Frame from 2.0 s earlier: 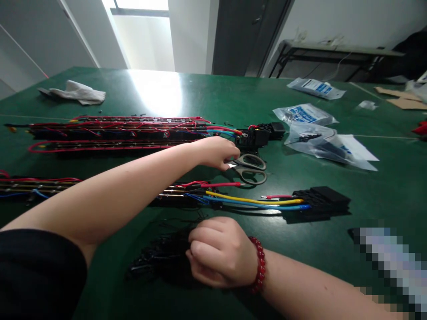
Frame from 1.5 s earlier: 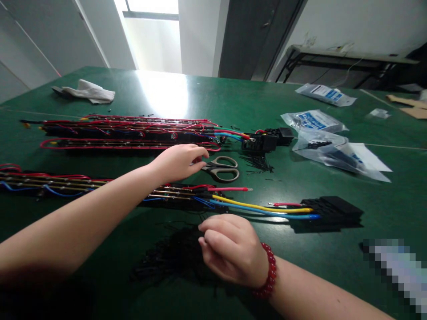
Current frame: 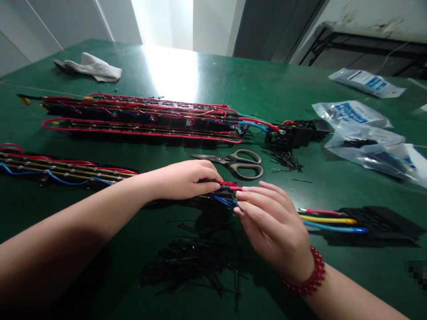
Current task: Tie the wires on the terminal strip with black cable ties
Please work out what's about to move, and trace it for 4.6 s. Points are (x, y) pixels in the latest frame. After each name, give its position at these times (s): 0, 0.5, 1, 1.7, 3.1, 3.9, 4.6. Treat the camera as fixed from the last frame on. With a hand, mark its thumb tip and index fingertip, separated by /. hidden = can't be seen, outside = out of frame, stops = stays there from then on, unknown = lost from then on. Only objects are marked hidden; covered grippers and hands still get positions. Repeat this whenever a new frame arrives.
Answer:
left hand: (219, 186)/(223, 188) (222, 186)/(235, 181) (227, 184)/(230, 186) (231, 191)/(239, 193) (233, 191)/(236, 192) (231, 191)/(240, 193) (233, 192)/(237, 191)
right hand: (239, 208)/(236, 209) (237, 202)/(236, 203) (238, 203)/(238, 203) (242, 202)/(236, 202) (239, 202)/(237, 201) (239, 198)/(237, 199) (242, 200)/(237, 197)

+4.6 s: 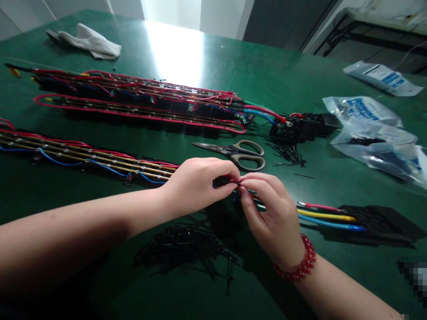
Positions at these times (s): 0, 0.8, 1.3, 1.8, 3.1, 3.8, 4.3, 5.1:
black cable tie: (239, 184) (238, 184) (238, 185) (240, 182) (242, 183) (242, 182) (241, 182) (235, 171)
left hand: (233, 182)/(238, 182) (232, 181)/(236, 183) (231, 180)/(237, 183) (231, 181)/(240, 182) (235, 181)/(241, 183) (230, 178)/(238, 183) (231, 178)/(238, 183) (239, 169)/(233, 168)
right hand: (242, 190)/(237, 187) (244, 193)/(236, 191) (244, 190)/(241, 186) (246, 187)/(239, 184) (248, 185)/(242, 183) (250, 184)/(245, 186) (246, 187)/(245, 182) (234, 191)/(237, 175)

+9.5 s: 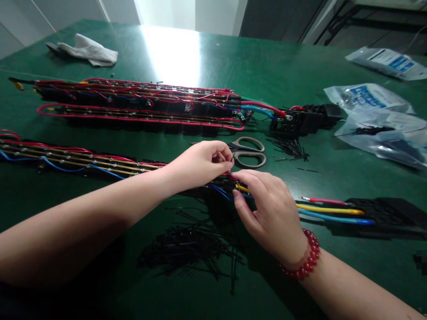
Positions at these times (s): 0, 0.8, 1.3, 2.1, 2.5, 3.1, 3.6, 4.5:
black cable tie: (232, 165) (230, 167) (231, 151) (173, 207) (171, 200) (174, 203) (179, 202) (191, 199)
left hand: (233, 164)/(230, 166) (234, 163)/(230, 166) (228, 153)/(231, 149) (167, 208)/(171, 206) (164, 200)/(170, 201) (166, 203)/(173, 206) (189, 214)/(196, 223) (187, 199)/(191, 203)
right hand: (236, 190)/(232, 175) (236, 190)/(229, 176) (236, 190)/(232, 177) (235, 190)/(232, 177) (235, 190)/(232, 177) (234, 189)/(231, 177) (229, 188)/(230, 174) (192, 212)/(195, 200)

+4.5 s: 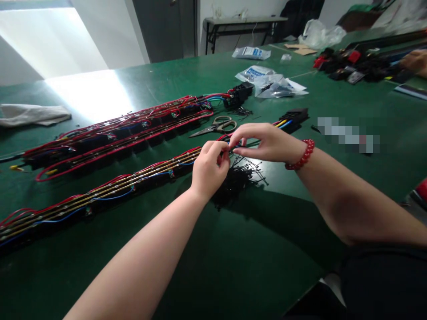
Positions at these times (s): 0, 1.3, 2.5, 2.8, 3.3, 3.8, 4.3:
black cable tie: (228, 149) (237, 114) (236, 126) (236, 126) (231, 130) (230, 133) (231, 136)
left hand: (225, 154)/(230, 151) (228, 157)/(232, 153) (230, 144)/(233, 143) (228, 145)/(231, 143) (227, 145)/(231, 145) (229, 152)/(233, 152) (230, 150)/(233, 150)
right hand: (234, 153)/(230, 149) (234, 112)/(239, 104) (235, 122)/(239, 118) (236, 122)/(238, 120) (231, 128)/(232, 124) (229, 132)/(230, 129) (232, 134)/(233, 131)

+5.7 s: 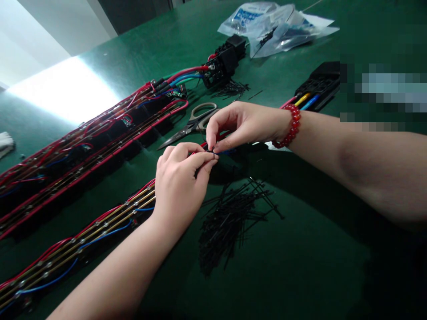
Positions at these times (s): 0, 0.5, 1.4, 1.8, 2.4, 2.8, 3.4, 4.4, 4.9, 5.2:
left hand: (211, 159)/(215, 157) (211, 158)/(214, 159) (212, 160)/(214, 164) (212, 161)/(213, 165) (210, 162)/(212, 166) (210, 161)/(212, 164) (210, 158)/(212, 161) unknown

